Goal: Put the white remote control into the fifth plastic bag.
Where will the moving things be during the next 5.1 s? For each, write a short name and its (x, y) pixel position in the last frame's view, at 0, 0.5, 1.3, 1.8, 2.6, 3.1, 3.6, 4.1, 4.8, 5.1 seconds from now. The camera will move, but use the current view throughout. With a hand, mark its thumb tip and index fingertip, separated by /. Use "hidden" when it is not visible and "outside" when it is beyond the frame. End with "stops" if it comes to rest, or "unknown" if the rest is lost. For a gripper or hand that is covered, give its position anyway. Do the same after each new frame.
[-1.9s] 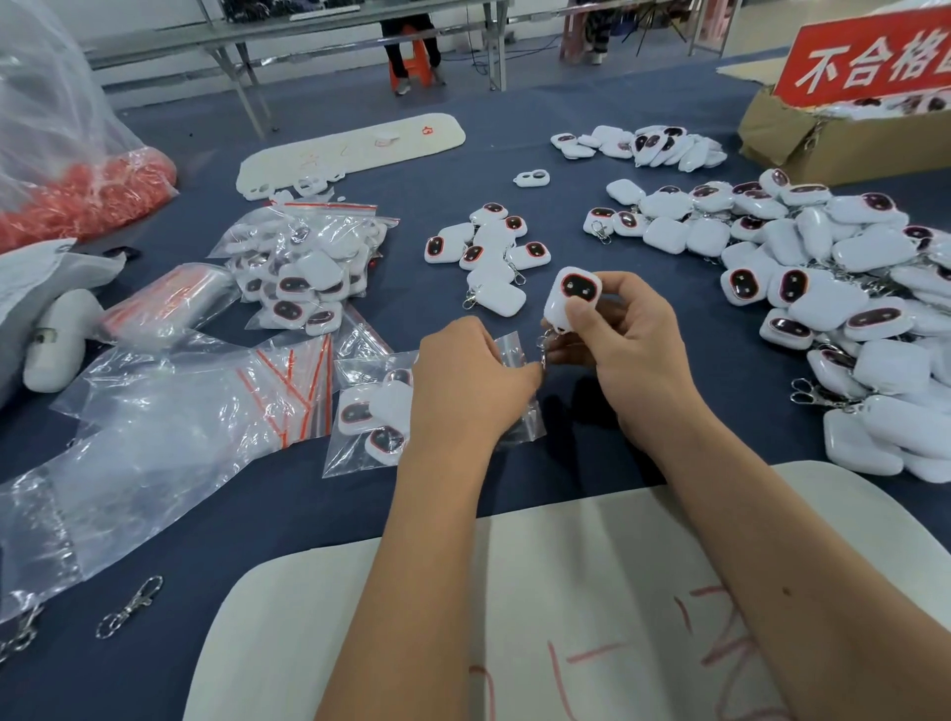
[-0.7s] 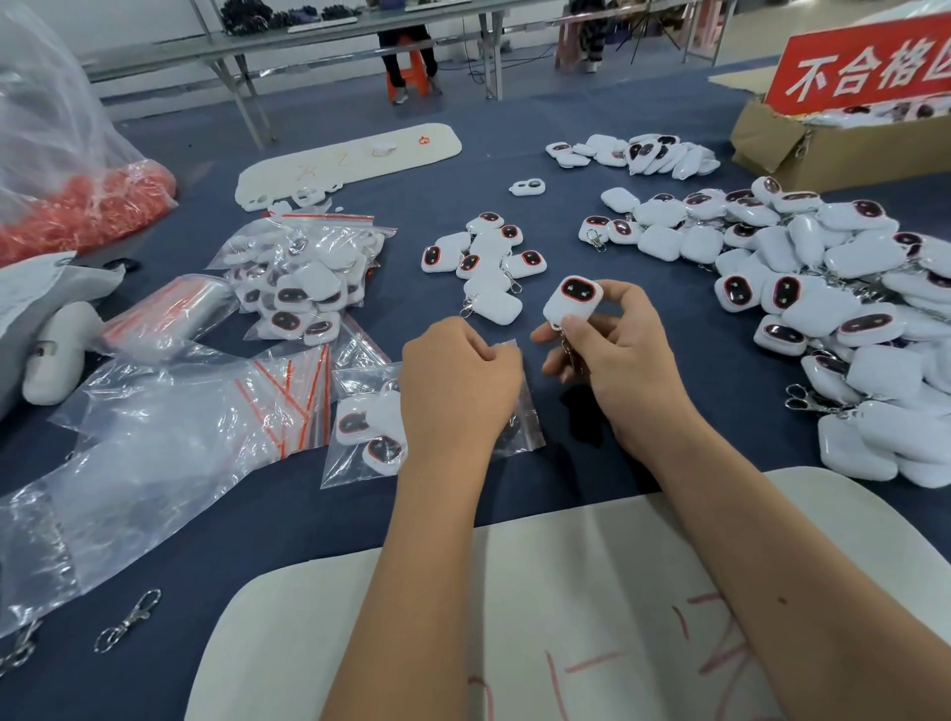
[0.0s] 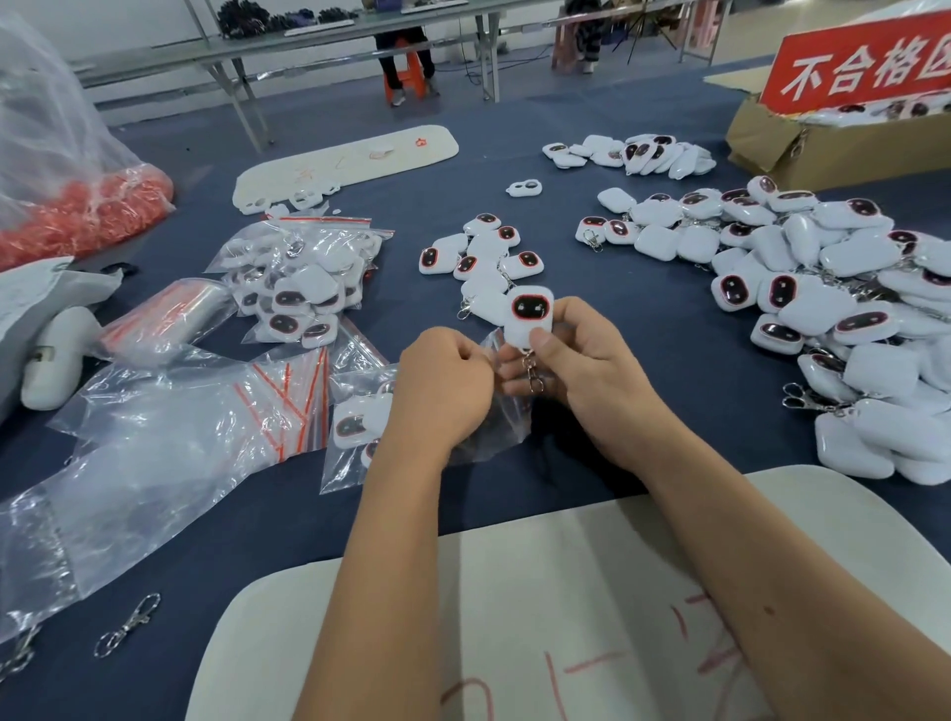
clear zip bag of white remotes: (421, 416) (417, 412) (397, 424) stops
white keychain remote: (528, 317) (484, 377) hidden hidden hidden hidden hidden hidden hidden hidden
white keychain remote: (777, 334) (777, 334) (690, 326) (645, 322) (526, 352) (520, 304) (485, 285) stops
white keychain remote: (816, 308) (816, 308) (816, 308) (816, 308) (816, 308) (816, 308) (642, 350) (547, 346) (526, 356) (518, 359)
white keychain remote: (737, 284) (737, 284) (699, 285) (679, 286) (676, 294) stops
left hand: (471, 357)/(479, 386) (455, 325)/(445, 357) (533, 333)/(528, 355) (558, 357)/(554, 371) (508, 336)/(517, 347) (479, 324)/(485, 336) (488, 334)/(501, 347) (503, 333)/(512, 332) (504, 346)/(522, 349) (505, 340)/(517, 346)
right hand: (536, 334)/(522, 337) (487, 384)/(499, 373) (707, 314)/(717, 280) (659, 339)/(644, 290) (542, 342)/(527, 322) (540, 301)/(529, 286) (623, 353)/(651, 339) (568, 306)/(561, 322) (544, 328)/(534, 324) (534, 335)/(528, 327)

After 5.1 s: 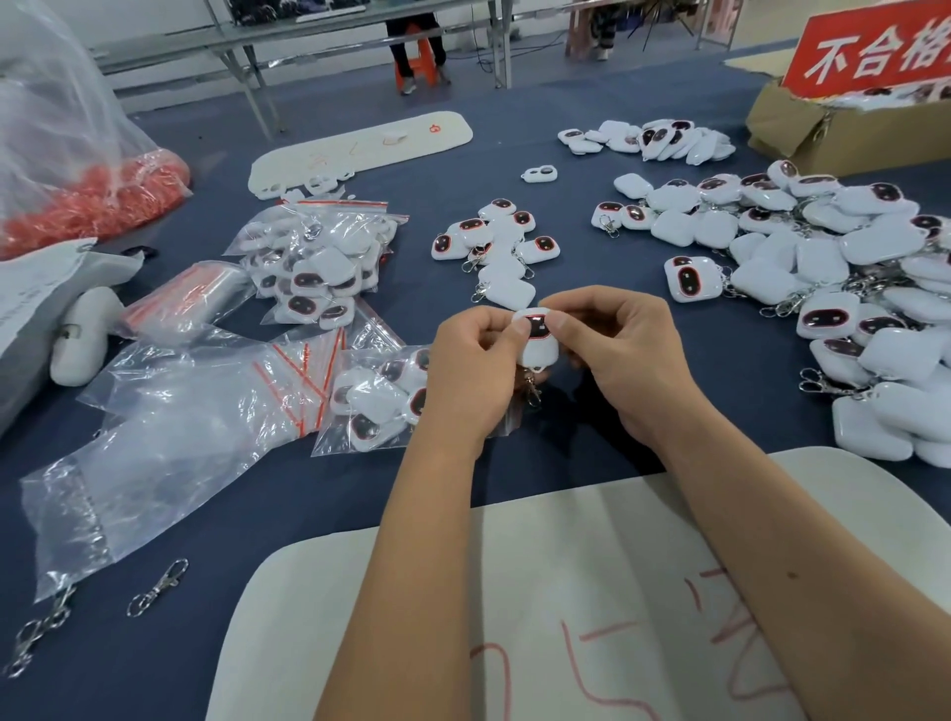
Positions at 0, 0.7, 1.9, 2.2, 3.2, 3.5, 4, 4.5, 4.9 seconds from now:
clear zip bag of white remotes: (394, 400) (394, 400) (394, 400) (403, 393) (404, 390) (405, 385) (386, 390) stops
white keychain remote: (536, 337) (533, 332) (560, 296) (575, 285) hidden hidden hidden hidden hidden
white keychain remote: (694, 279) (694, 279) (694, 279) (694, 279) (694, 279) (694, 279) (616, 314) (548, 312) (538, 322)
left hand: (522, 321)/(534, 328) (523, 315)/(531, 323) (521, 327)/(488, 337) (492, 335)/(482, 357) (488, 299)/(479, 325) (513, 299)/(503, 324) (605, 349)/(599, 364) (520, 308)/(520, 298) (522, 308)/(532, 310)
right hand: (551, 317)/(545, 308) (553, 321)/(541, 314) (556, 312)/(556, 299) (571, 288)/(571, 297) (501, 375)/(473, 377) (613, 308)/(589, 295) (616, 329)/(630, 303) (565, 318)/(555, 297) (552, 328)/(549, 311)

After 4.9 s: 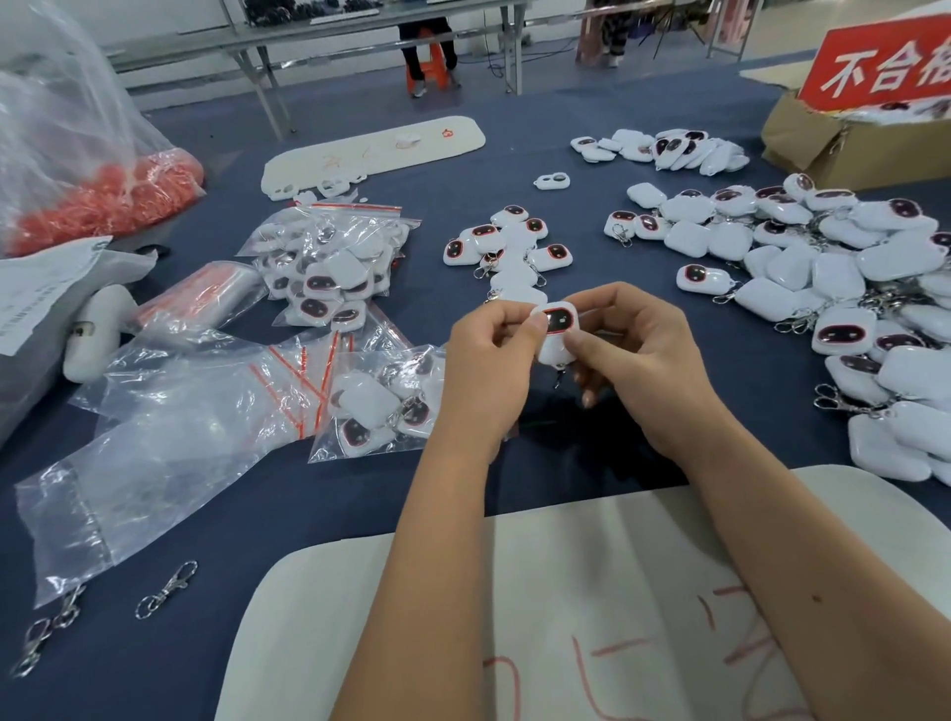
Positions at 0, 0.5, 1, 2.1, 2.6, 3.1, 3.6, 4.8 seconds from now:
white keychain remote: (556, 333) (528, 242) stops
white keychain remote: (704, 278) (704, 278) (629, 309) (547, 332) (560, 341) (563, 343) (564, 326) (535, 350)
left hand: (535, 316)/(546, 319) (513, 307)/(514, 308) (525, 316)/(530, 320) (530, 318)/(537, 332) (546, 325)/(549, 333) (548, 327)/(551, 330) (507, 308)/(517, 314) (476, 334)/(477, 365)
right hand: (566, 337)/(563, 321) (579, 293)/(600, 246) (623, 317)/(627, 289) (558, 343)/(547, 300) (567, 324)/(557, 320) (566, 326)/(562, 324) (565, 349)/(563, 312) (556, 339)/(557, 329)

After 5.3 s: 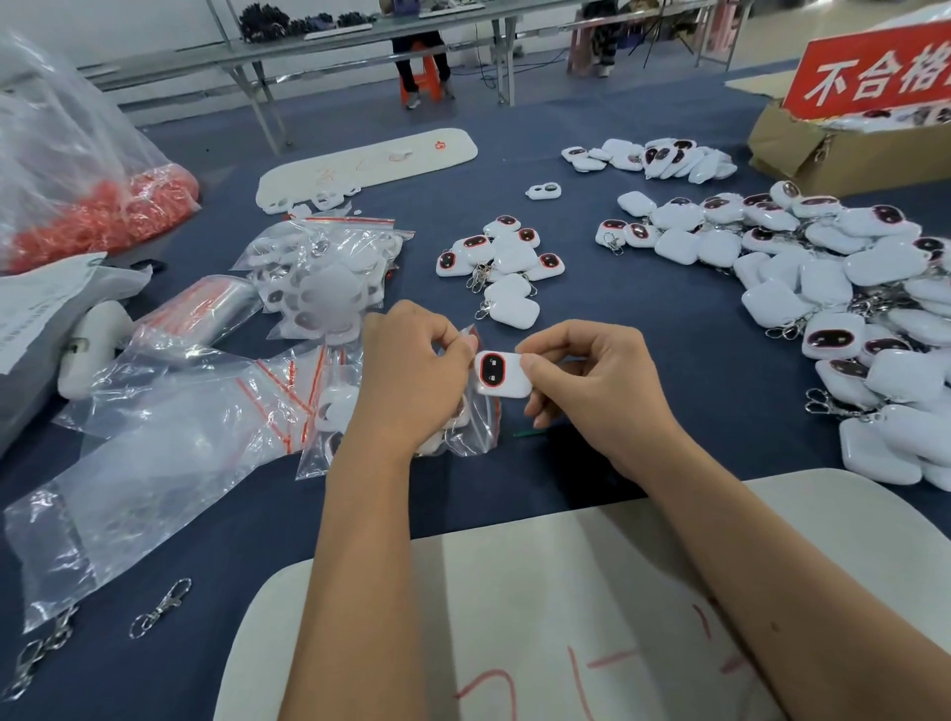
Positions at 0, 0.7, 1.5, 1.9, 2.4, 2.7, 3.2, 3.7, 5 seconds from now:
white keychain remote: (774, 305) (774, 305) (688, 327) (653, 336) (553, 350) (546, 354) (549, 354) (556, 356) (561, 339)
white keychain remote: hidden hidden hidden (760, 326) (740, 333) stops
left hand: (467, 333)/(470, 363) (461, 314)/(467, 343) (562, 334)/(556, 329) (573, 359)/(572, 351) (534, 329)/(542, 339) (532, 332)/(540, 340) (532, 335)/(542, 341) (539, 338)/(546, 342) (513, 336)/(468, 329)
right hand: (529, 362)/(523, 364) (524, 380)/(477, 346) (681, 329)/(678, 292) (642, 335)/(640, 307) (563, 333)/(549, 317) (560, 336)/(544, 325) (560, 338)/(547, 329) (560, 345)/(555, 340) (559, 359)/(553, 330)

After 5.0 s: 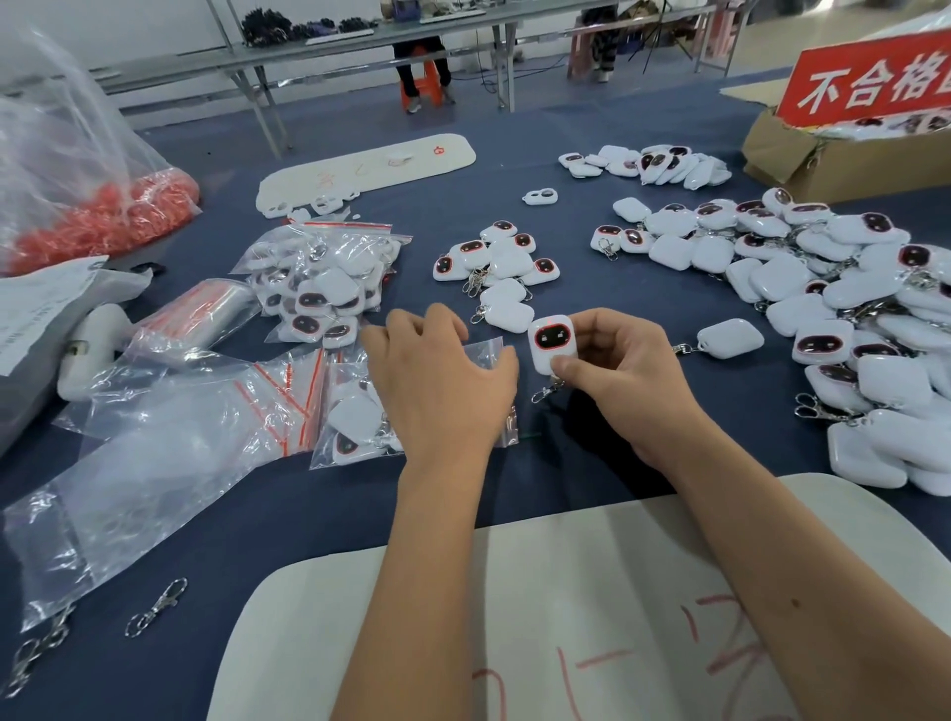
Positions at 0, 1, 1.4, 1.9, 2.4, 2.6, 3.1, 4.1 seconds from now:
white keychain remote: (730, 339) (730, 339) (730, 339) (600, 321) (559, 339) (558, 355) (548, 366) (552, 353)
left hand: (507, 340)/(462, 333) (469, 331)/(463, 348) (475, 327)/(471, 348) (551, 359)/(549, 355) (545, 344)/(544, 365) (547, 347)/(546, 354) (535, 349)/(538, 362) (543, 344)/(542, 345)
right hand: (553, 363)/(546, 335) (505, 391)/(462, 379) (521, 390)/(476, 393) (612, 339)/(606, 322) (576, 323)/(568, 317) (572, 331)/(553, 326) (571, 338)/(545, 332) (559, 343)/(546, 343)

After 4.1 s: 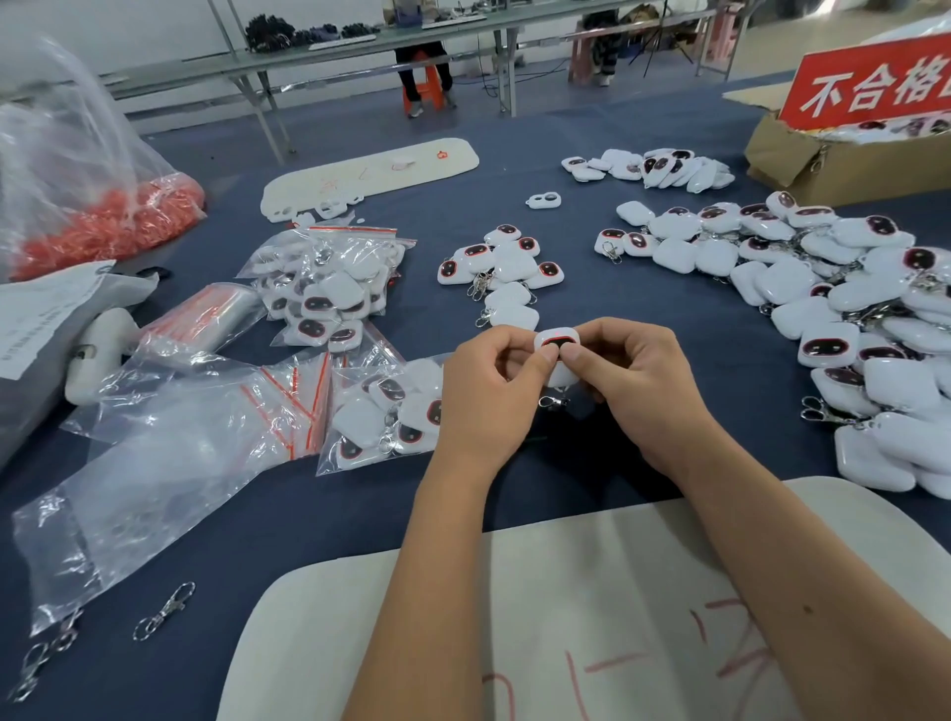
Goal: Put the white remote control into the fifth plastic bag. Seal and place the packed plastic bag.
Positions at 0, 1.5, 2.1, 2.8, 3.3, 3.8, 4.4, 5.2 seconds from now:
clear zip bag of white remotes: (398, 416) (409, 413) (410, 405) (411, 398) (418, 398) (482, 372) (548, 426) (559, 426)
white keychain remote: (559, 357) (559, 341) (578, 314) (503, 361) hidden hidden hidden hidden
left hand: (548, 347)/(547, 349) (503, 343)/(465, 362) (467, 343)/(478, 359) (480, 331)/(478, 352) (462, 312)/(465, 337) (446, 306)/(457, 325) (557, 367)/(551, 388) (513, 362)/(515, 329)
right hand: (565, 347)/(552, 347) (562, 354)/(557, 344) (568, 331)/(568, 329) (515, 384)/(484, 353) (506, 399)/(496, 418) (541, 343)/(519, 346) (576, 322)/(560, 313) (559, 328)/(551, 332)

